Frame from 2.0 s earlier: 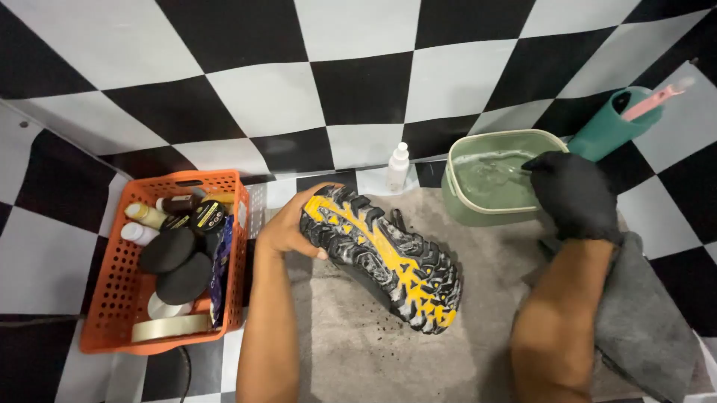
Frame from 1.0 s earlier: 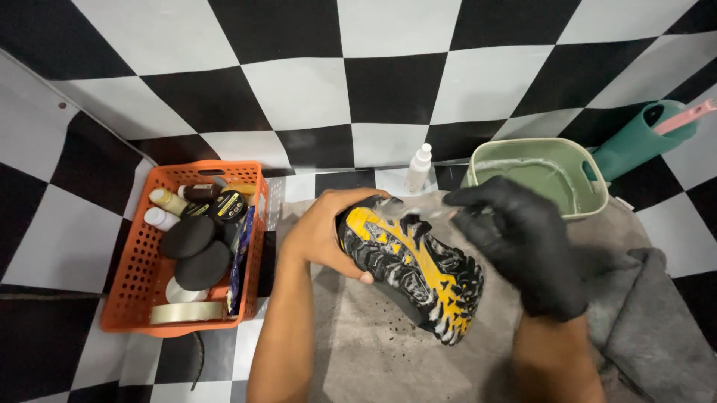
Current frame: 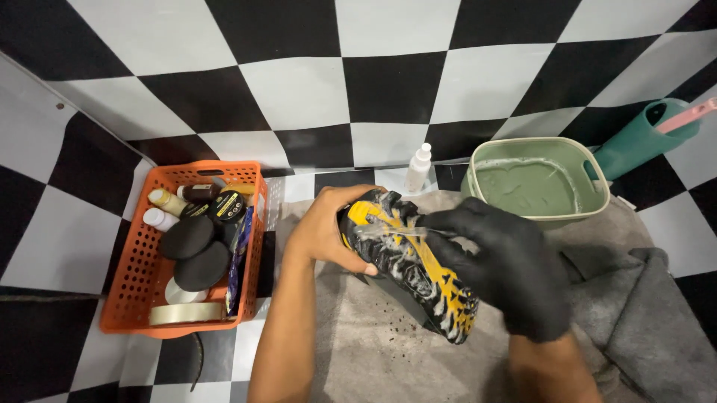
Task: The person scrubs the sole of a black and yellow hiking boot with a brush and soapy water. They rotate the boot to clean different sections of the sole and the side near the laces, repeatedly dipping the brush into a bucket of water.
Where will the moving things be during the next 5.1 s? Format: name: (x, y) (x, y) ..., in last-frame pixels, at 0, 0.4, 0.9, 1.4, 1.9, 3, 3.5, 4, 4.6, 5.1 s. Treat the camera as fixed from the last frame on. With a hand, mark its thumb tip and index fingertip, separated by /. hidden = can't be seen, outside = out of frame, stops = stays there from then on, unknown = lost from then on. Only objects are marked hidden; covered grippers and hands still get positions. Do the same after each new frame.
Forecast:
black and yellow hiking boot: (408, 264) (408, 265) (405, 267) (411, 272) (416, 271) (416, 277) stops
clear toothbrush: (401, 231) (397, 218) (390, 225) (391, 222) (418, 236) (392, 219) (421, 227) (421, 228) (406, 247) (412, 243)
left hand: (380, 275)/(389, 199) (376, 274)/(387, 198) (378, 276)/(389, 201) (385, 280)/(396, 205) (382, 278)/(399, 210) (385, 287)/(403, 207) (383, 283)/(402, 210) (385, 289)/(404, 209) (389, 292)/(407, 211) (393, 292)/(409, 212)
right hand: (429, 239)/(424, 228) (423, 222)/(420, 217) (407, 230)/(404, 223) (416, 233)/(413, 226) (455, 245)/(450, 228) (424, 226)/(419, 215) (454, 236)/(452, 219) (458, 237)/(455, 222) (445, 248)/(440, 235) (449, 249)/(447, 232)

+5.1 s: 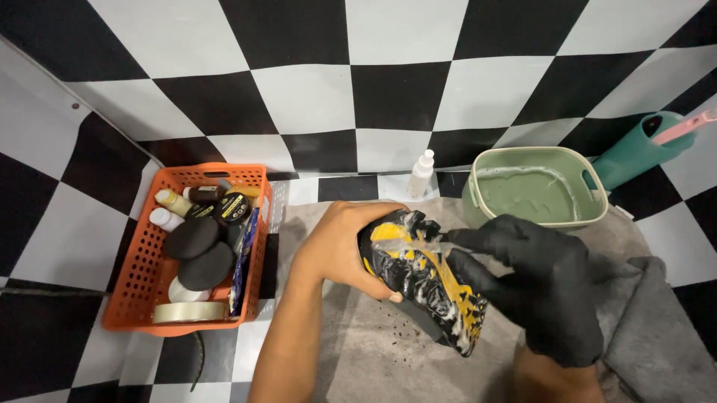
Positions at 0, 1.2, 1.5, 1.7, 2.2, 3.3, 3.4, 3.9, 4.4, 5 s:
black and yellow hiking boot: (423, 281) (429, 279) (423, 274) (406, 260) (390, 261) (376, 252) (376, 253) (378, 241) (377, 245) (370, 256)
clear toothbrush: (417, 245) (431, 237) (474, 199) (510, 210) (433, 231) (423, 284) (436, 252) (442, 251) (431, 269) (461, 231)
left hand: (397, 293)/(414, 216) (405, 293)/(414, 211) (397, 290)/(409, 211) (352, 264)/(365, 186) (330, 252)/(351, 189) (316, 237)/(333, 179) (311, 236)/(329, 179) (315, 230)/(326, 178) (310, 235)/(325, 179) (309, 245)/(326, 186)
right hand: (454, 251)/(451, 235) (460, 243)/(463, 226) (501, 199)/(510, 201) (528, 209)/(529, 198) (452, 235)/(455, 217) (435, 273)/(438, 263) (452, 244)/(455, 234) (460, 243)/(464, 232) (448, 258)/(447, 245) (485, 221)/(485, 209)

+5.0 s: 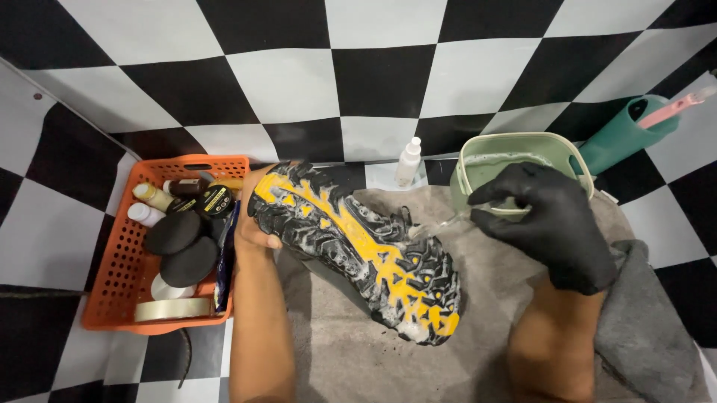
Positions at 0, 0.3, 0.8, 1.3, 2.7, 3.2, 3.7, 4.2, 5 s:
black and yellow hiking boot: (358, 249) (360, 259) (368, 242) (378, 237) (368, 249) (368, 250) (365, 249) (370, 248) (373, 255)
clear toothbrush: (450, 222) (443, 234) (427, 230) (419, 221) (398, 230) (404, 235) (428, 260) (409, 241) (410, 255)
left hand: (295, 239)/(312, 178) (305, 243)/(316, 184) (319, 243)/(320, 189) (335, 242)/(332, 181) (357, 223)/(340, 198) (359, 222)/(342, 197) (355, 220)/(342, 194) (351, 226)/(342, 191) (326, 265)/(353, 187)
right hand: (475, 211)/(474, 198) (460, 225)/(461, 214) (445, 229)/(448, 211) (435, 217)/(443, 207) (414, 223)/(421, 215) (420, 222)/(425, 222) (444, 255)/(450, 244) (423, 238)/(431, 228) (425, 244)/(435, 236)

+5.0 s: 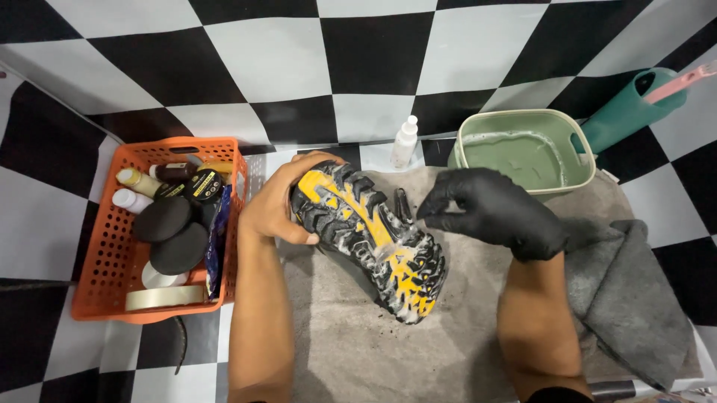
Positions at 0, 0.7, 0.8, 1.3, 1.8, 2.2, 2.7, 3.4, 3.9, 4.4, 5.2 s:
black and yellow hiking boot: (369, 238) (369, 242) (370, 243) (369, 242) (369, 225) (353, 232) (362, 235) (368, 223) stops
clear toothbrush: (407, 237) (416, 236) (405, 220) (406, 216) (405, 217) (405, 236) (398, 230) (421, 214) (420, 212) (411, 208) (410, 206)
left hand: (320, 249)/(346, 169) (315, 250)/(345, 170) (313, 250)/(345, 169) (316, 251)/(348, 172) (323, 224)/(321, 151) (308, 232)/(298, 180) (313, 235)/(309, 193) outside/(425, 388) outside/(410, 399) (382, 390)/(353, 392) (385, 386)/(353, 387)
right hand: (422, 227)/(433, 218) (429, 228)/(435, 221) (421, 214)/(429, 207) (426, 208)/(434, 202) (420, 213)/(423, 199) (424, 237)/(423, 228) (421, 230)/(418, 224) (419, 218)/(422, 209) (421, 216)/(423, 208) (419, 216)/(425, 211) (416, 214)/(427, 207)

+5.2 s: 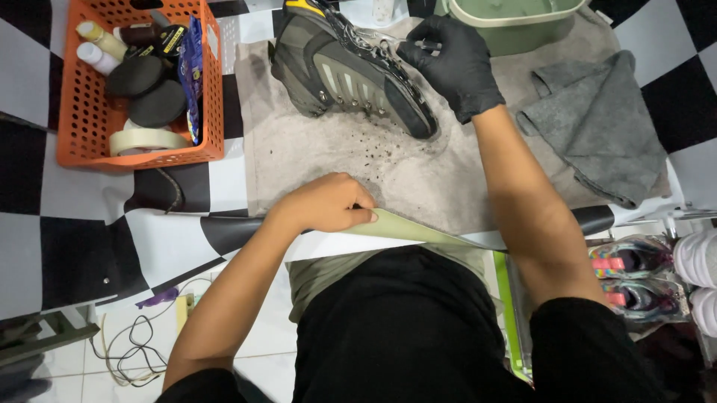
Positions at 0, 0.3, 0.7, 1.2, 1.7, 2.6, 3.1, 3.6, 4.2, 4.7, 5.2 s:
black and yellow hiking boot: (351, 72) (351, 72) (351, 72) (351, 72) (351, 72) (351, 72) (351, 72) (351, 72) (358, 80) (362, 92) (365, 131)
clear toothbrush: (394, 40) (396, 39) (395, 38) (393, 37) (393, 36) (393, 33) (395, 36) (390, 54) outside outside (389, 67)
left hand: (374, 216)/(343, 212) (374, 215)/(344, 211) (374, 213)/(343, 206) (374, 210)/(343, 199) (376, 209)/(342, 198) (376, 207)/(343, 198) (393, 302)/(369, 261) (305, 23)/outside (313, 37)/(290, 16) (317, 65)/(314, 45) (340, 89)/(354, 52)
right hand: (400, 48)/(411, 42) (400, 46)/(413, 42) (400, 44)/(412, 38) (399, 44)/(412, 36) (398, 43)/(414, 34) (397, 39)/(411, 27) (397, 42)/(410, 33) (406, 53)/(406, 44) outside outside/(528, 9) (405, 60)/(411, 49)

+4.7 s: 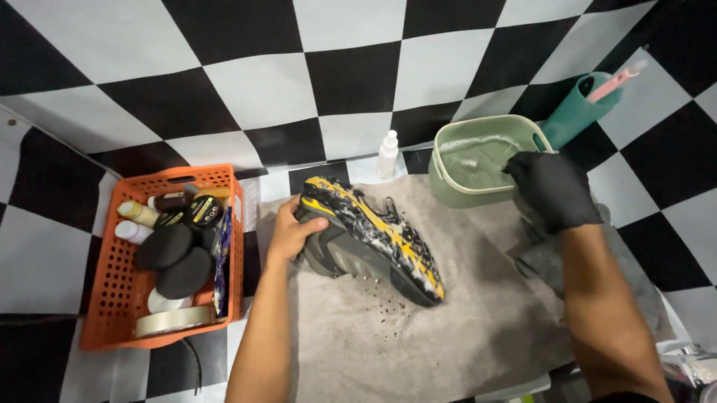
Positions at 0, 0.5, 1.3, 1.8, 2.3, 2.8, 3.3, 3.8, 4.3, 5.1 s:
black and yellow hiking boot: (367, 241) (374, 283) (376, 279) stops
clear toothbrush: (493, 167) (395, 239) (414, 223) (409, 211) (412, 215) (400, 202) (393, 184) (412, 227) (408, 216) (419, 261)
left hand: (327, 221)/(323, 201) (351, 249)/(360, 212) (355, 227)/(360, 204) (358, 226)/(362, 203) (359, 229)/(362, 207) (360, 228)/(363, 205) (357, 230)/(360, 205) stops
right hand: (517, 165)/(504, 174) (409, 233)/(413, 226) (426, 223)/(425, 214) (420, 211)/(419, 202) (419, 214)/(418, 202) (410, 201)/(407, 187) (403, 184)/(398, 174) (425, 223)/(420, 213) (427, 214)/(422, 205) (432, 256)/(435, 249)

